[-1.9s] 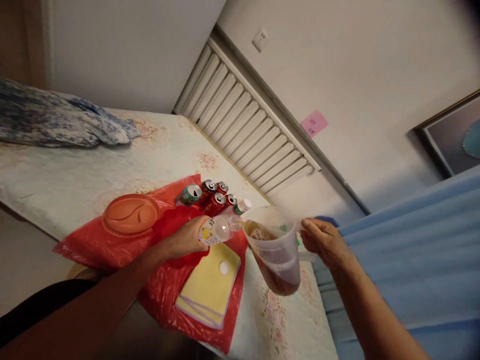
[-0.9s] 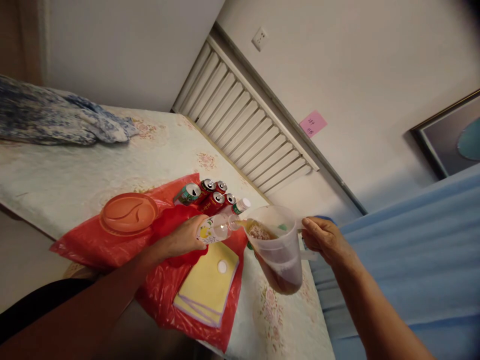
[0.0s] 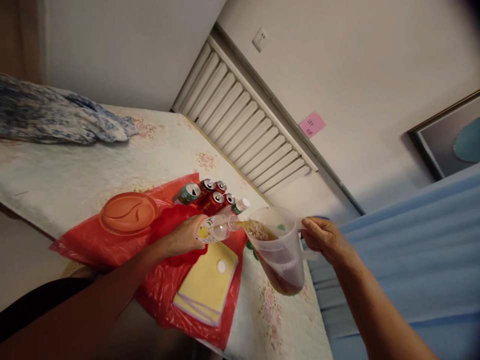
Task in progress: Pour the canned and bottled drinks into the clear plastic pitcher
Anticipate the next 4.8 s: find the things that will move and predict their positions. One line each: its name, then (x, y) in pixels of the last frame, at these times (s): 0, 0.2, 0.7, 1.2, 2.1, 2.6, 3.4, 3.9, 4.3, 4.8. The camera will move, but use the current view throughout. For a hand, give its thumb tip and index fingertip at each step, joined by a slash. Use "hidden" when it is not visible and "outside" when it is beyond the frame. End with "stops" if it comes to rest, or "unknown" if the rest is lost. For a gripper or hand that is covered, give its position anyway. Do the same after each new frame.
clear plastic pitcher: (277, 250) (278, 250) (276, 250) (271, 250) (245, 242) (213, 214) (205, 214) stops
clear bottle with lemon label: (214, 229) (214, 229) (213, 228) (211, 222) (207, 211) (179, 189) (167, 190) (219, 264) (234, 269) (237, 267)
white bottle cap: (221, 266) (221, 266) (221, 266) (221, 266) (221, 266) (221, 266) (221, 266) (238, 264) (255, 263) (276, 261)
right hand: (302, 219)/(313, 237) (302, 218)/(313, 236) (299, 218)/(311, 236) (297, 220)/(308, 238) (294, 226)/(292, 247) (253, 218)/(248, 237) (249, 233)/(243, 234) (228, 270)/(231, 262) unknown

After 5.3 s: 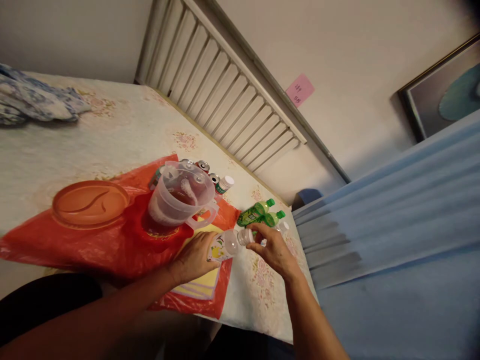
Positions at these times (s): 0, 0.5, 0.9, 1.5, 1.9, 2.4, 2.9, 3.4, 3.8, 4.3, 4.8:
clear bottle with lemon label: (225, 245) (224, 246) (224, 246) (225, 244) (224, 246) (224, 242) (228, 248) (251, 259) (282, 276) (286, 270) (283, 250)
white bottle cap: (248, 236) (247, 238) (246, 238) (247, 237) (246, 237) (243, 231) (249, 237) (285, 251) (314, 274) (316, 269) (306, 248)
left hand: (215, 259)/(220, 238) (214, 260)/(219, 240) (214, 261)/(219, 239) (215, 260)/(219, 240) (215, 261)/(219, 239) (215, 259)/(218, 236) (218, 267)/(223, 246) (211, 251)/(212, 238) (200, 252)/(201, 252) (196, 257)/(199, 253) (195, 257)/(197, 252)
right hand: (246, 243)/(246, 232) (246, 244)/(239, 232) (245, 244)/(238, 232) (249, 243)/(240, 231) (243, 244)/(240, 233) (244, 239)/(250, 223) (220, 264)/(228, 244) (251, 267)/(257, 256) (283, 280)/(285, 274) (288, 271)/(289, 268) (283, 251)/(285, 250)

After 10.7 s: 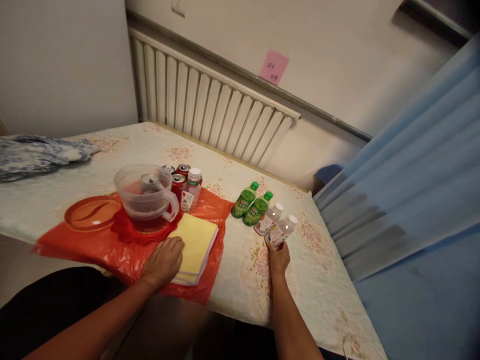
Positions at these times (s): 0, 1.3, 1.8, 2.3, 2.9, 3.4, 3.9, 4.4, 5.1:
clear bottle with lemon label: (280, 232) (146, 206) stops
clear water bottle with green, red and white label: (191, 192) (191, 192) (191, 192) (191, 192) (191, 192) (199, 190) (206, 223) (209, 234) (209, 234)
white bottle cap: (195, 172) (195, 172) (195, 172) (195, 172) (195, 172) (208, 175) (213, 199) (202, 209) hidden
left hand: (179, 251)/(184, 249) (178, 252)/(184, 251) (181, 250)/(186, 252) (191, 241)/(197, 240) (191, 241)/(196, 240) (192, 239)/(196, 236) (197, 246)/(197, 217) (193, 250)/(200, 227) (187, 254)/(195, 227)
right hand: (270, 241)/(276, 242) (269, 251)/(274, 251) (255, 259)/(258, 255) (252, 259)/(257, 256) (197, 184)/(208, 169) (200, 180)/(203, 175) (204, 203)/(206, 198) (191, 216)/(197, 206) (213, 205)/(216, 208)

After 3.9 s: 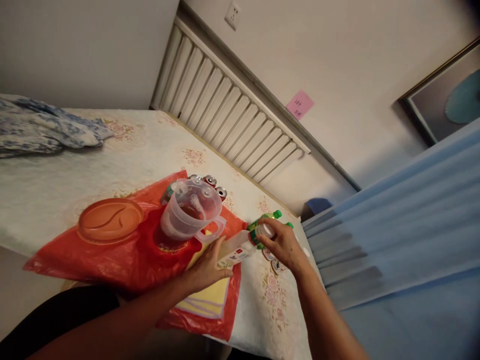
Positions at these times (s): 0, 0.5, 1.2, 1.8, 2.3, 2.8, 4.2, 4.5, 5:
clear plastic pitcher: (188, 213) (188, 213) (188, 213) (188, 213) (188, 213) (187, 212) (262, 229) (259, 232) (258, 232)
clear water bottle with green, red and white label: (239, 247) (236, 258) (235, 258) (234, 262) (233, 270) (228, 277) (202, 222) stops
white bottle cap: (268, 231) (262, 243) hidden hidden hidden hidden (215, 261) stops
left hand: (226, 271)/(224, 237) (229, 277)/(231, 250) (221, 281)/(225, 249) (217, 286)/(226, 251) (214, 297)/(223, 263) (205, 310)/(220, 275) (193, 242)/(194, 222) stops
right hand: (258, 233)/(256, 226) (249, 247)/(249, 235) (254, 232)/(248, 232) unknown

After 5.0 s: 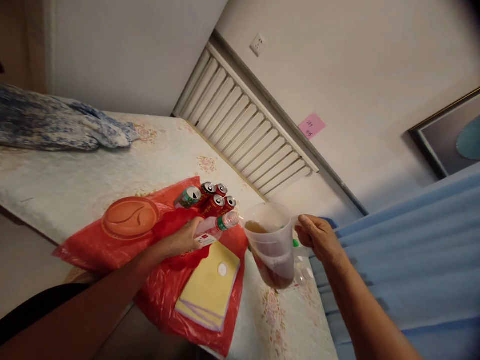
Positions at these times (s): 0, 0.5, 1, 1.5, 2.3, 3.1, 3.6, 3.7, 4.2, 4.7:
clear plastic pitcher: (271, 245) (272, 244) (274, 244) (275, 245) (277, 245) (277, 245) (275, 245) (273, 245) (260, 245) (234, 230)
clear water bottle with green, red and white label: (212, 229) (212, 229) (212, 230) (211, 230) (212, 230) (211, 230) (212, 230) (211, 230) (211, 226) (198, 202)
left hand: (202, 245)/(205, 227) (203, 245)/(205, 227) (202, 245)/(205, 228) (202, 245)/(204, 230) (200, 243)/(204, 228) (199, 244)/(204, 229) (198, 245)/(203, 230) (198, 245)/(203, 230) (197, 243)/(202, 226) (198, 218)/(190, 201)
right hand: (299, 215)/(308, 233) (296, 212)/(303, 229) (296, 211)/(297, 228) (297, 211)/(302, 230) (298, 211)/(303, 229) (297, 210)/(302, 229) (294, 210)/(299, 228) (294, 211)/(299, 229) (292, 221)/(295, 242) (281, 214)/(280, 233)

